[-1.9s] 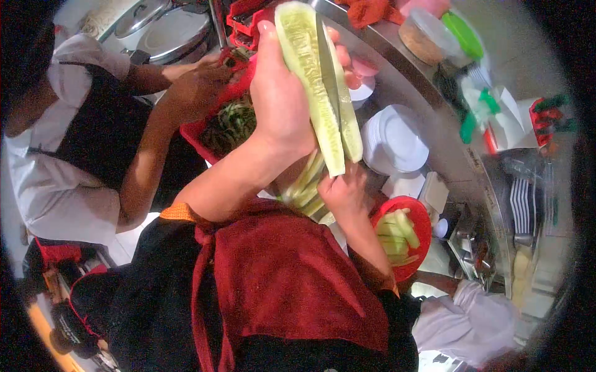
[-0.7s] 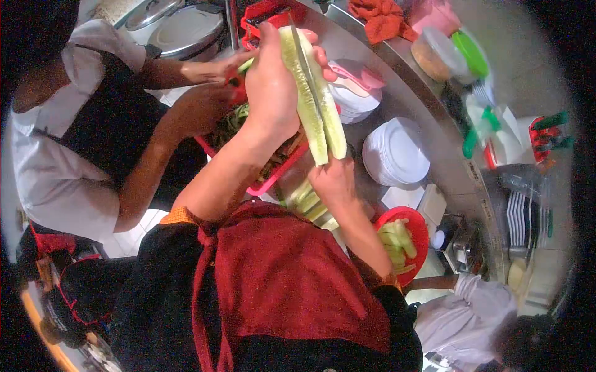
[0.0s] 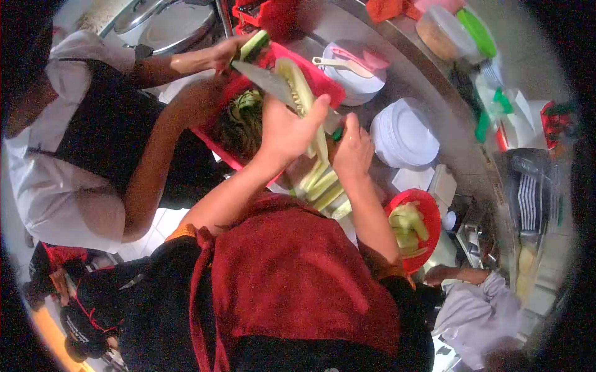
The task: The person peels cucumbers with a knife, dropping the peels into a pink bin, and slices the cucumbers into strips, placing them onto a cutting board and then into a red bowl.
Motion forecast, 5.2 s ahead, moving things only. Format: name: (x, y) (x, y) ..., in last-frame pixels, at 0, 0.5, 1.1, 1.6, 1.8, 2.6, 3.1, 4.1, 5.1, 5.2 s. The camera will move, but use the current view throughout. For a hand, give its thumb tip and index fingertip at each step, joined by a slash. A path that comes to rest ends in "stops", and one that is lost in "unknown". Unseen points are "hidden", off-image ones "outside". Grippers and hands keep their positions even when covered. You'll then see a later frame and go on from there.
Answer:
green-handled kitchen knife: (284, 93) (286, 104) (312, 118) (352, 160) (377, 199) (399, 245) (393, 242) (382, 249) (383, 225) (378, 208)
peeled cucumber half: (303, 104) (274, 125) (265, 136) (259, 129) (263, 126) (347, 184) (347, 179) (352, 183) stops
peeled cucumber half: hidden (355, 201) (355, 201) (355, 201) (355, 201) (355, 201) (355, 201) (357, 192) (334, 166) (324, 156)
left hand: (326, 99)/(307, 84) (292, 125)/(287, 109) (280, 135)/(267, 121) (280, 128)/(273, 113) (284, 129)/(280, 108) (359, 193)/(353, 168) (360, 184)/(363, 164) (357, 202)/(359, 190) (341, 138)/(351, 147) (317, 121)/(341, 131)
right hand: (330, 129)/(346, 122) (317, 111)/(327, 104) (324, 146)/(334, 142) (346, 188)/(352, 194) (363, 224)/(363, 231) (379, 267)/(376, 270) (379, 269)/(380, 268) (373, 273)/(374, 273) (373, 257)/(371, 258) (371, 249)/(368, 249)

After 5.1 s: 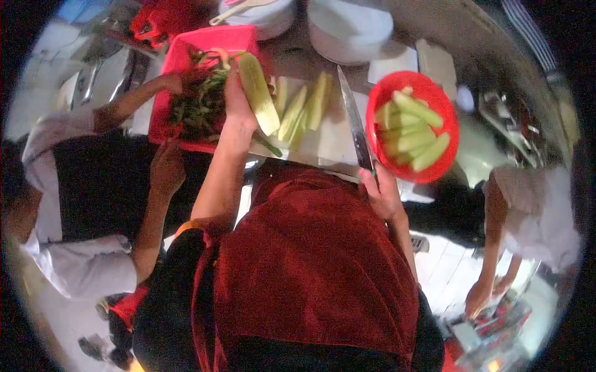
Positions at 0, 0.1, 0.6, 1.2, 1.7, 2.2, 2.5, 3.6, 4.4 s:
green-handled kitchen knife: (357, 126) (331, 107) (204, 67) (204, 50) (174, 39) (150, 44) (157, 46) (206, 43) (324, 89)
peeled cucumber half: (258, 93) (236, 91) (149, 62) (133, 42) (117, 45) (99, 59) (109, 57) (190, 98) (199, 89)
left hand: (242, 64)/(264, 65) (206, 67)/(232, 58) (121, 57)/(129, 44) (101, 45)/(111, 24) (82, 60)/(106, 20) (60, 77)/(82, 33) (69, 73)/(93, 35) (193, 93)/(184, 84) (218, 89)/(197, 79)
right hand: (363, 169)/(366, 172) (348, 159)/(349, 161) (246, 107)/(246, 97) (232, 74)/(234, 65) (211, 55)/(200, 47) (183, 62)/(185, 50) (182, 59)/(182, 54) (199, 45)/(212, 33) (339, 120)/(345, 127)

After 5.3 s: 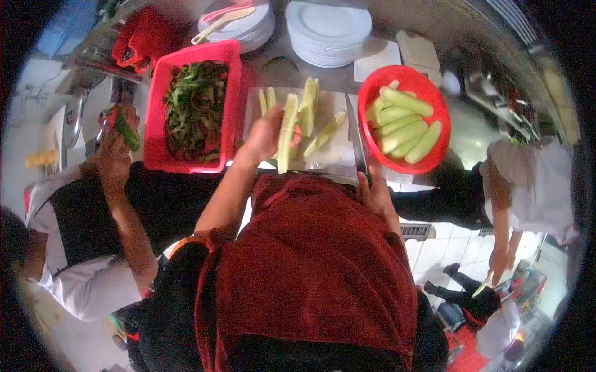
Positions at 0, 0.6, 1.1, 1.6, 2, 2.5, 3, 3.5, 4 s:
green-handled kitchen knife: (355, 139) (192, 94) (162, 75) (170, 83) (169, 95) (167, 95) (166, 95) (167, 99) (165, 100)
long peeled cucumber strip: (288, 132) (198, 126) (178, 111) (177, 105) (172, 99) (168, 98) (163, 96) (156, 94) (164, 96)
left hand: (283, 104)/(300, 114) (160, 110)/(180, 101) (137, 99)/(155, 91) (132, 95)/(150, 88) (121, 92)/(142, 84) (123, 94)/(149, 89) (125, 92)/(144, 89) (121, 90)/(141, 87) (127, 91)/(143, 85)
right hand: (359, 170)/(362, 168) (226, 102)/(240, 99) (187, 73)/(201, 69) (193, 86)/(205, 84) (193, 102)/(206, 99) (190, 104)/(201, 102) (185, 100)/(195, 98) (184, 107)/(195, 106) (179, 108)/(189, 107)

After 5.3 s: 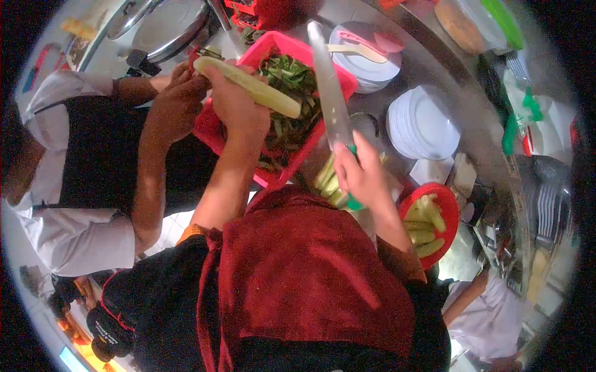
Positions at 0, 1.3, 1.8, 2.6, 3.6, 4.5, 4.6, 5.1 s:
green-handled kitchen knife: (333, 102) (317, 92) (324, 97) (319, 115) (296, 133) (295, 117) stops
long peeled cucumber strip: (249, 86) (276, 113) (281, 114) (276, 115) (267, 98) (262, 75) (261, 77) (269, 86)
left hand: (205, 69)/(235, 60) (264, 99)/(291, 101) (270, 101)/(284, 90) (267, 97)/(278, 87) (252, 74)/(262, 64) (260, 76)/(275, 85) (257, 76)/(270, 81) (255, 76)/(278, 81)
right hand: (331, 145)/(331, 144) (335, 120)/(333, 134) (346, 126)/(346, 143) (344, 145)/(346, 160) (318, 169)/(323, 174) (312, 148)/(319, 156) (309, 149)/(316, 156) (307, 144)/(308, 160)

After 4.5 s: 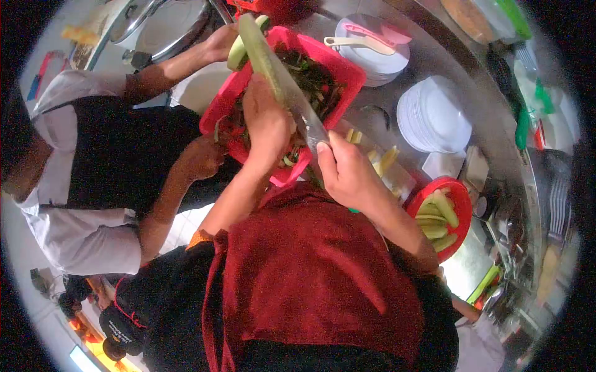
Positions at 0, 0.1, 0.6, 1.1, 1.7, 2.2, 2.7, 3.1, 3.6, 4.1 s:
green-handled kitchen knife: (302, 112) (300, 114) (303, 113) (300, 117) (308, 132) (327, 104) (310, 77) (303, 74) (302, 73) (296, 75)
long peeled cucumber strip: (266, 70) (266, 72) (274, 81) (272, 88) (284, 92) (277, 98) (290, 97) (287, 98) (288, 99) (283, 102)
left hand: (263, 72)/(280, 80) (261, 72)/(275, 76) (259, 72)/(284, 76) (265, 81)/(281, 83) (268, 83)/(290, 88) (272, 96)/(278, 99) (294, 115)/(295, 104) (289, 98)/(290, 86) (284, 98)/(287, 92) (284, 100)/(281, 99)
right hand: (321, 144)/(328, 151) (317, 144)/(325, 152) (316, 139)/(318, 157) (311, 141)/(316, 163) (321, 137)/(321, 157) (317, 128)/(321, 126) (291, 106)/(308, 90) (293, 102)/(307, 85) (292, 107)/(306, 86) (290, 112)/(310, 89)

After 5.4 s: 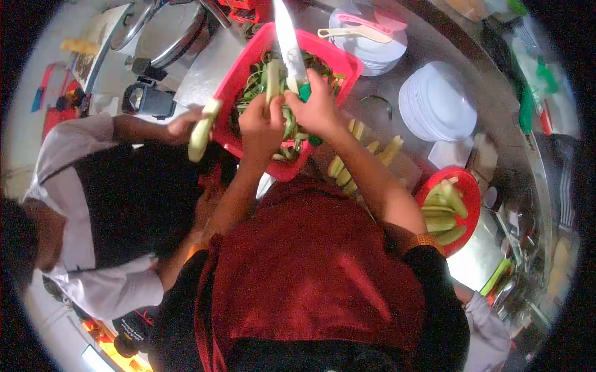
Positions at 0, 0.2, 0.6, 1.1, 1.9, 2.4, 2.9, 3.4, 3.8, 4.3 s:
green-handled kitchen knife: (293, 60) (299, 60) (338, 86) (430, 162) (450, 208) (425, 216) (413, 149) (316, 95) (333, 98) (353, 100)
long peeled cucumber strip: (275, 95) (264, 101) (309, 94) (403, 180) (447, 195) (447, 195) (447, 195) (447, 195) (447, 195) hidden
long peeled cucumber strip: hidden hidden hidden (378, 170) (378, 170) (398, 179) (369, 126) (266, 113) (280, 113) (263, 138)
left hand: (275, 97)/(275, 93) (271, 94)/(274, 88) (310, 81)/(319, 78) (295, 63)/(302, 70) (383, 159)/(381, 134) (390, 170)/(392, 152) (330, 92)/(352, 97) (266, 89)/(291, 88) (279, 90)/(298, 89) (252, 101)/(274, 102)
right hand: (285, 90)/(297, 74) (289, 85)/(303, 74) (322, 125)/(333, 101) (415, 204)/(434, 190) (442, 243)/(449, 236) (423, 248)/(435, 235) (411, 192)/(408, 191) (343, 126)/(349, 120) (357, 135)/(361, 129) (368, 148)/(371, 144)

